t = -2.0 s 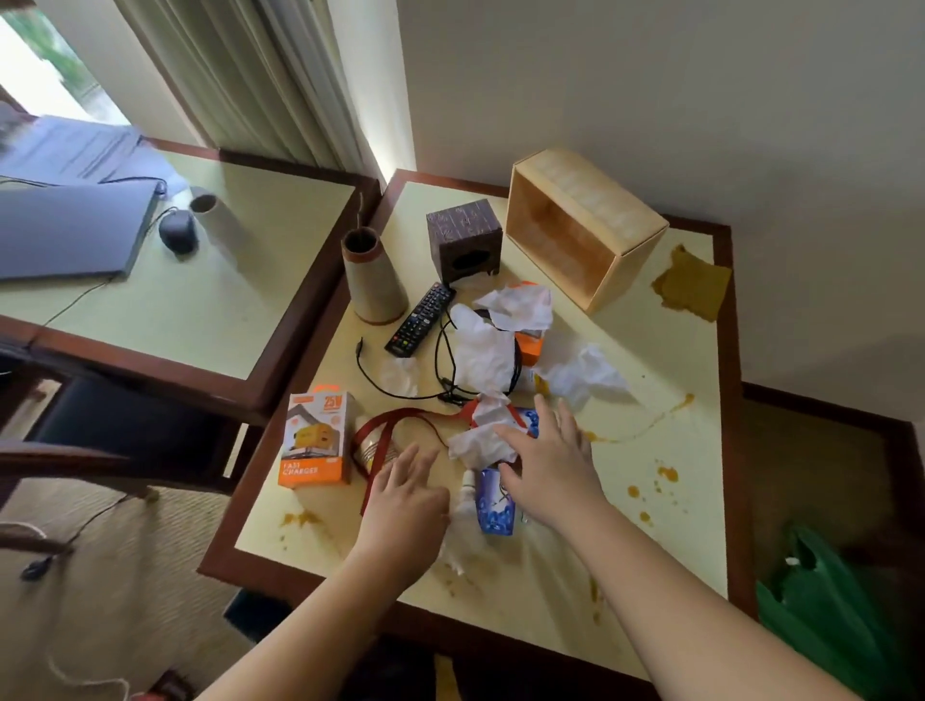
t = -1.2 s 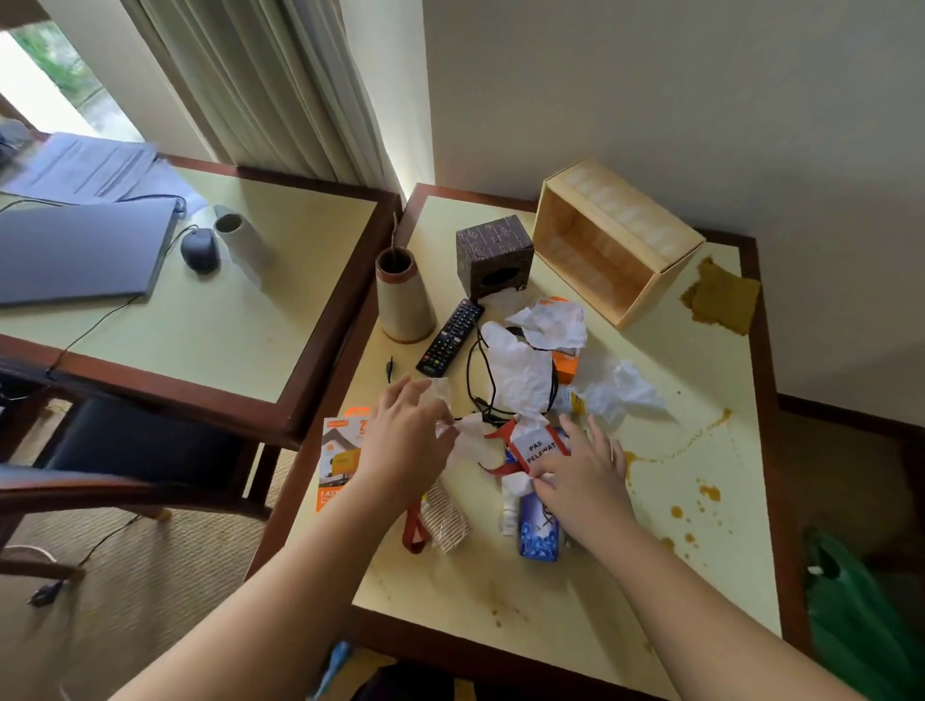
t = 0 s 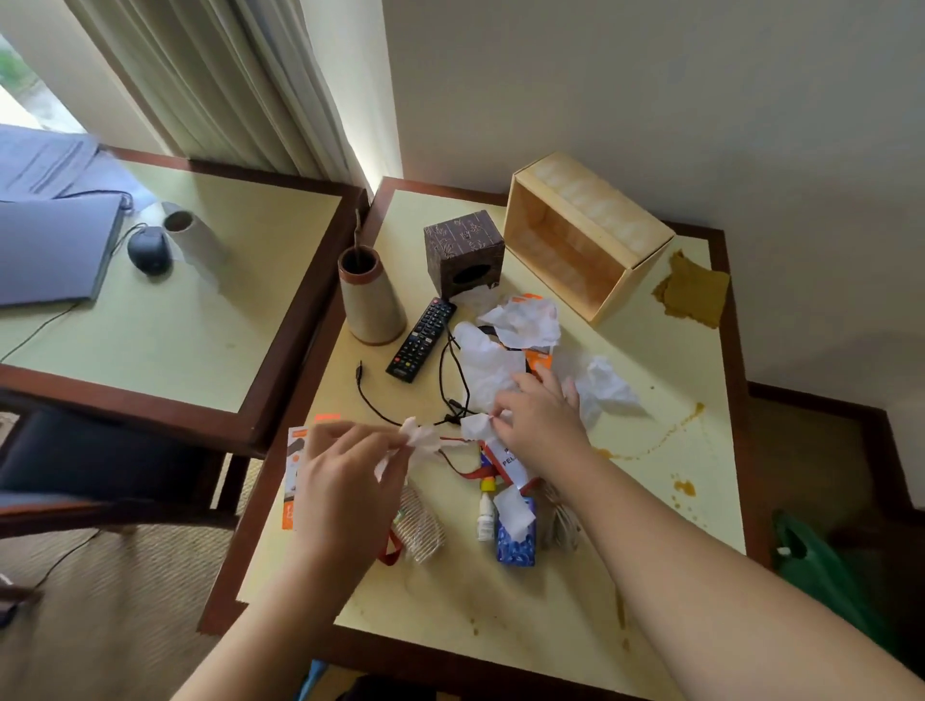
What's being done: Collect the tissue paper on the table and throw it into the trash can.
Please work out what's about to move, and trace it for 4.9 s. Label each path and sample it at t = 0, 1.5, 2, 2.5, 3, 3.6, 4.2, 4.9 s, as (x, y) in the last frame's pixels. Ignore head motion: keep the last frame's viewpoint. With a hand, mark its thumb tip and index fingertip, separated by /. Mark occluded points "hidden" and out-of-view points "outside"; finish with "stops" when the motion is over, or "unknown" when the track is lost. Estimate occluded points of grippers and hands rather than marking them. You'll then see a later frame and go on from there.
crumpled white tissue: (419, 438) outside outside (236, 651) (220, 672) hidden hidden hidden
large white tissue: (487, 370) (108, 672) (197, 689) (269, 619) (246, 645) hidden hidden hidden
small white tissue: hidden (474, 358) (474, 358) (474, 358) (474, 358) (474, 358) (474, 358) (491, 367)
left hand: (405, 458)/(401, 447) outside outside (225, 656)/(225, 654) (219, 688)/(204, 658) (115, 681)/(114, 648) (488, 456)/(486, 443) (511, 369)/(497, 347)
right hand: (493, 413)/(491, 418) outside outside (271, 648)/(272, 646) (259, 685)/(243, 670) (232, 612)/(231, 566) (593, 444)/(598, 401) (589, 421)/(578, 407)

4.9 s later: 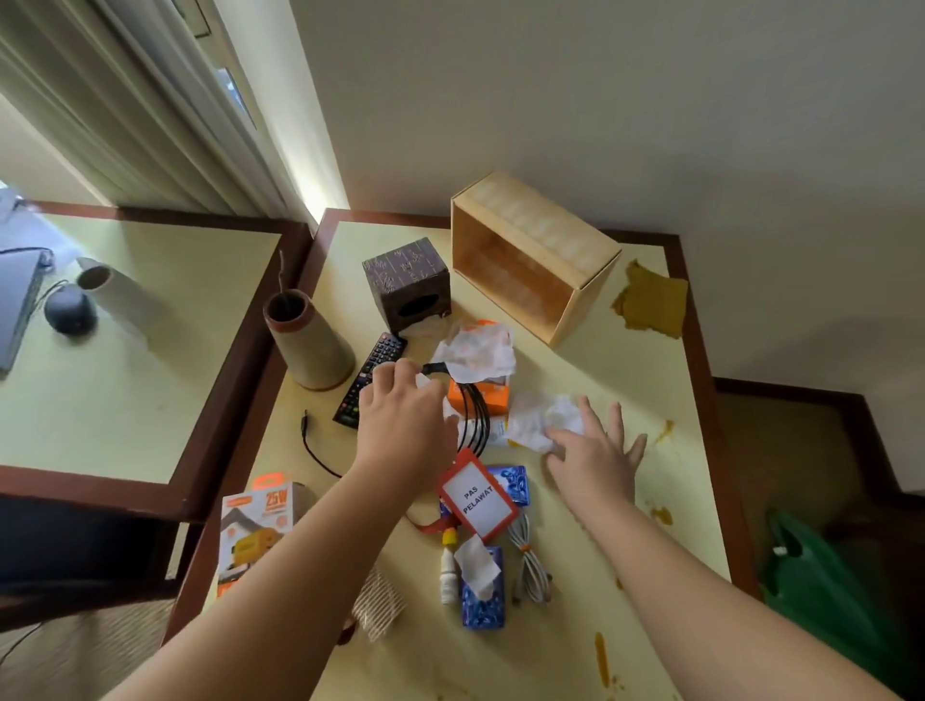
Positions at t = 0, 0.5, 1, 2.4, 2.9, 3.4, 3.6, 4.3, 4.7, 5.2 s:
crumpled white tissue: (478, 351) (478, 351) (478, 351) (655, 435) (654, 464) (486, 553) (307, 651) outside (272, 688) hidden
crumpled white tissue: (545, 421) (532, 442) (493, 416) (554, 473) stops
small white tissue: (445, 405) (448, 408) (450, 411) (550, 458) (555, 472) (358, 568) (214, 699) outside outside hidden
left hand: (458, 412)/(443, 388) (435, 411)/(437, 390) (428, 415)/(423, 411) (568, 504)/(561, 496) (544, 500)/(544, 500) (336, 642)/(325, 617) outside outside outside outside
right hand: (552, 454)/(541, 439) (549, 476)/(542, 472) (514, 416)/(514, 421) (695, 481)/(688, 456) (697, 516)/(690, 488) (534, 575)/(522, 551) outside/(315, 674) outside outside outside

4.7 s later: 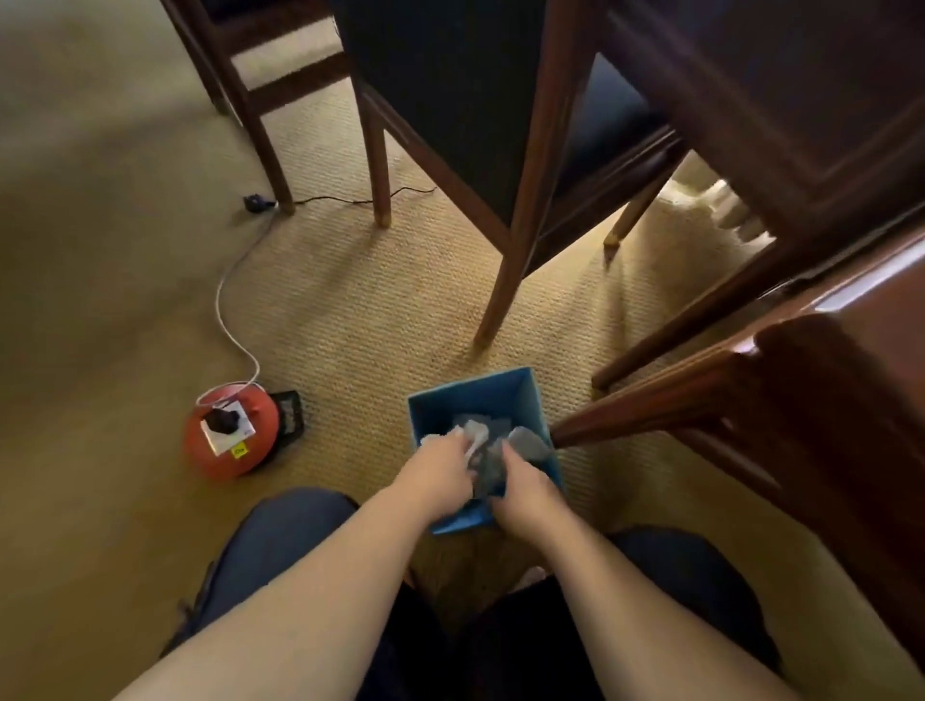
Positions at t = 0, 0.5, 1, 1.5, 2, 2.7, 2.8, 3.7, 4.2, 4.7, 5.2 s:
left hand: (472, 468)/(470, 438) (614, 505)/(601, 389) unknown
right hand: (487, 486)/(497, 447) outside/(924, 485) unknown

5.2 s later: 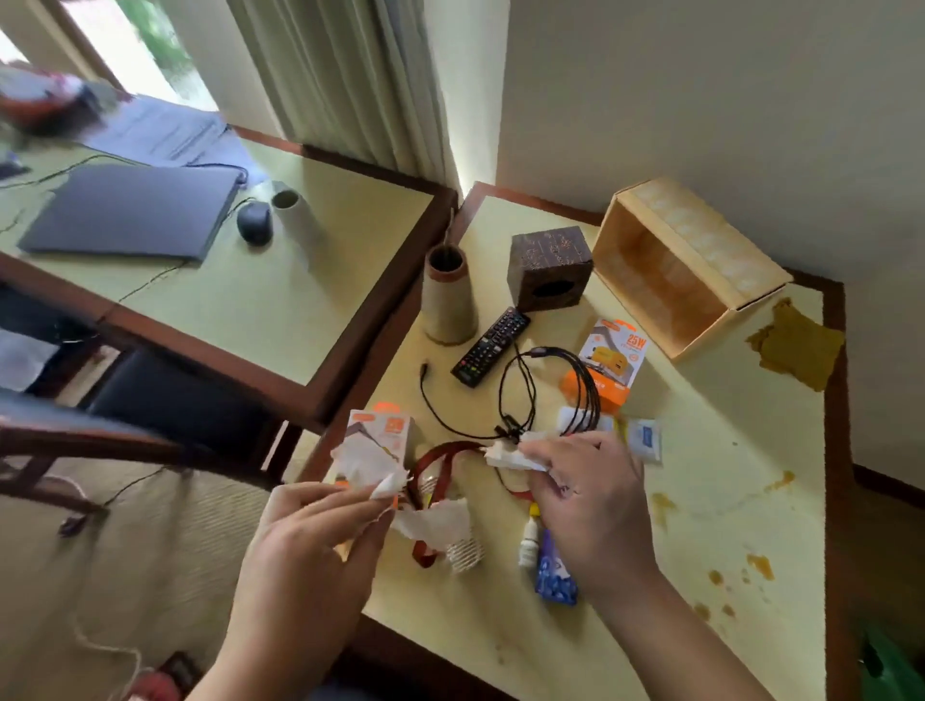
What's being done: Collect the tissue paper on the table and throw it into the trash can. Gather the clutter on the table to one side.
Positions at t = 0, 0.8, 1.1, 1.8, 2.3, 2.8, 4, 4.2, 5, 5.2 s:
crumpled white tissue: (513, 457) (158, 690) (256, 638) hidden hidden hidden hidden hidden hidden hidden
white tissue scrap: (376, 470) (104, 676) (218, 638) hidden hidden hidden hidden hidden hidden hidden
small white tissue piece: (513, 457) (169, 687) (262, 638) hidden hidden hidden hidden hidden hidden hidden
orange and white charger box: (376, 438) (376, 438) (376, 438) (376, 438) (376, 438) (376, 449) (503, 381) (524, 351) (538, 329) (534, 332)
stack of striped paper cups: (455, 542) (455, 542) (455, 542) (455, 542) (455, 542) (444, 519) (663, 370) (669, 365) (669, 382) (669, 382)
left hand: (393, 538)/(397, 509) (146, 680)/(156, 671) (230, 637)/(240, 635) (241, 656)/(237, 632) (173, 647)/(175, 633) (389, 485)/(343, 434) (515, 424)/(486, 342) (536, 391)/(510, 316) (550, 368)/(512, 310) (535, 451)/(512, 417)
right hand: (531, 472)/(527, 445) (182, 682)/(169, 668) (279, 631)/(267, 627) (284, 648)/(269, 599) (305, 603)/(290, 562) (423, 563)/(467, 488) (659, 405)/(686, 380) (663, 403)/(691, 381) (558, 488)/(589, 445) (561, 491)/(592, 443)

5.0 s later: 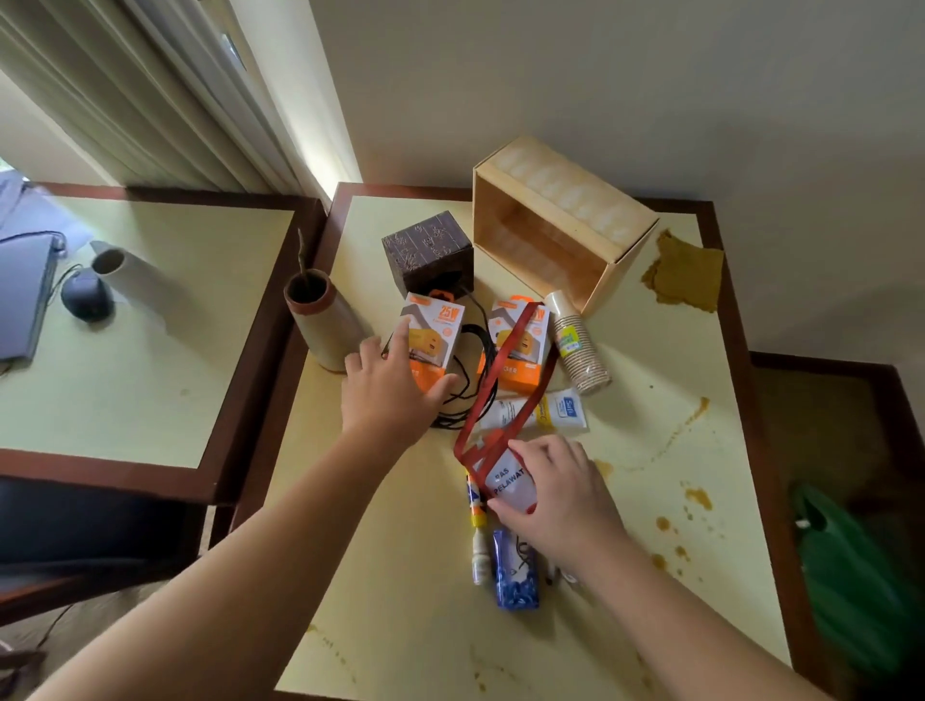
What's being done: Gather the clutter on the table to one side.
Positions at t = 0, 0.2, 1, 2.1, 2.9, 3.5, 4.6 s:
red lanyard with visitor badge: (504, 476) (502, 472) (545, 336) (545, 346) stops
yellow glue stick: (476, 503) (476, 503) (460, 481) (481, 314) (504, 329) stops
blue Lux soap bar: (536, 469) (536, 469) (536, 469) (550, 424) (573, 329) (580, 336) (580, 336)
blue Lux soap bar: (515, 568) (515, 568) (515, 568) (515, 568) (515, 568) (516, 564) (512, 324)
small white bottle: (480, 559) (480, 559) (480, 559) (480, 559) (480, 559) (469, 535) (402, 462)
left hand: (453, 373)/(399, 322) (458, 467)/(426, 437) (478, 493)/(449, 502) (473, 328)/(452, 327) (524, 500)/(505, 461) (482, 544)/(477, 492) (416, 479)/(407, 442)
right hand: (491, 496)/(514, 439) (499, 494)/(518, 434) (553, 373)/(568, 340) (542, 449)/(561, 417) (565, 341)/(590, 331) (498, 575)/(516, 515) (524, 343)/(508, 299)

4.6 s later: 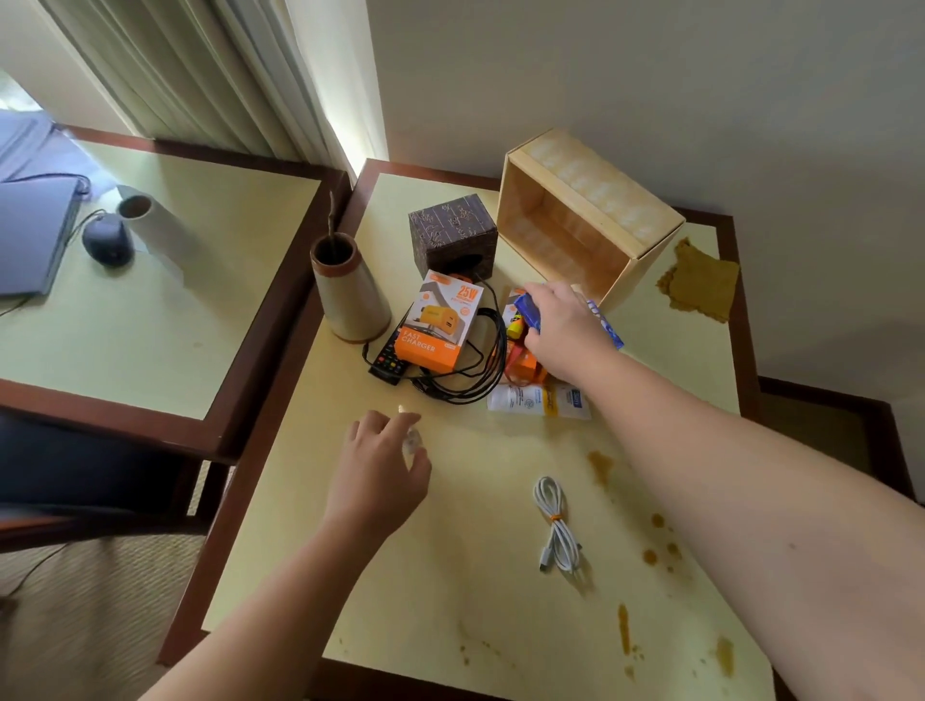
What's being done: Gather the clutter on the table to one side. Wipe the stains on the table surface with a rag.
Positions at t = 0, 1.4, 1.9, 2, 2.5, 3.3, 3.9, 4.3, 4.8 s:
small white bottle: (409, 432) (458, 325) (458, 325) (458, 325) (458, 325) (458, 325) (458, 325) hidden hidden
coiled white cable: (555, 523) (476, 429) stops
mustard yellow rag: (701, 280) (701, 280) (688, 274) (698, 274) (678, 433) (569, 564) (493, 552) (344, 477) (291, 593)
left hand: (421, 449)/(416, 414) (469, 495)/(434, 439) (489, 496)/(438, 437) (489, 494)/(436, 436) (491, 496)/(438, 436) (462, 496)/(435, 444) (399, 514)/(397, 485) (222, 564)/(216, 527) (166, 574)/(169, 539)
right hand: (540, 330)/(528, 285) (512, 414)/(526, 401) (694, 272)/(713, 247) (682, 278)/(701, 265) (659, 449)/(686, 417) (561, 597)/(555, 538) (473, 584)/(471, 530) (323, 504)/(317, 456) (298, 627)/(264, 600)

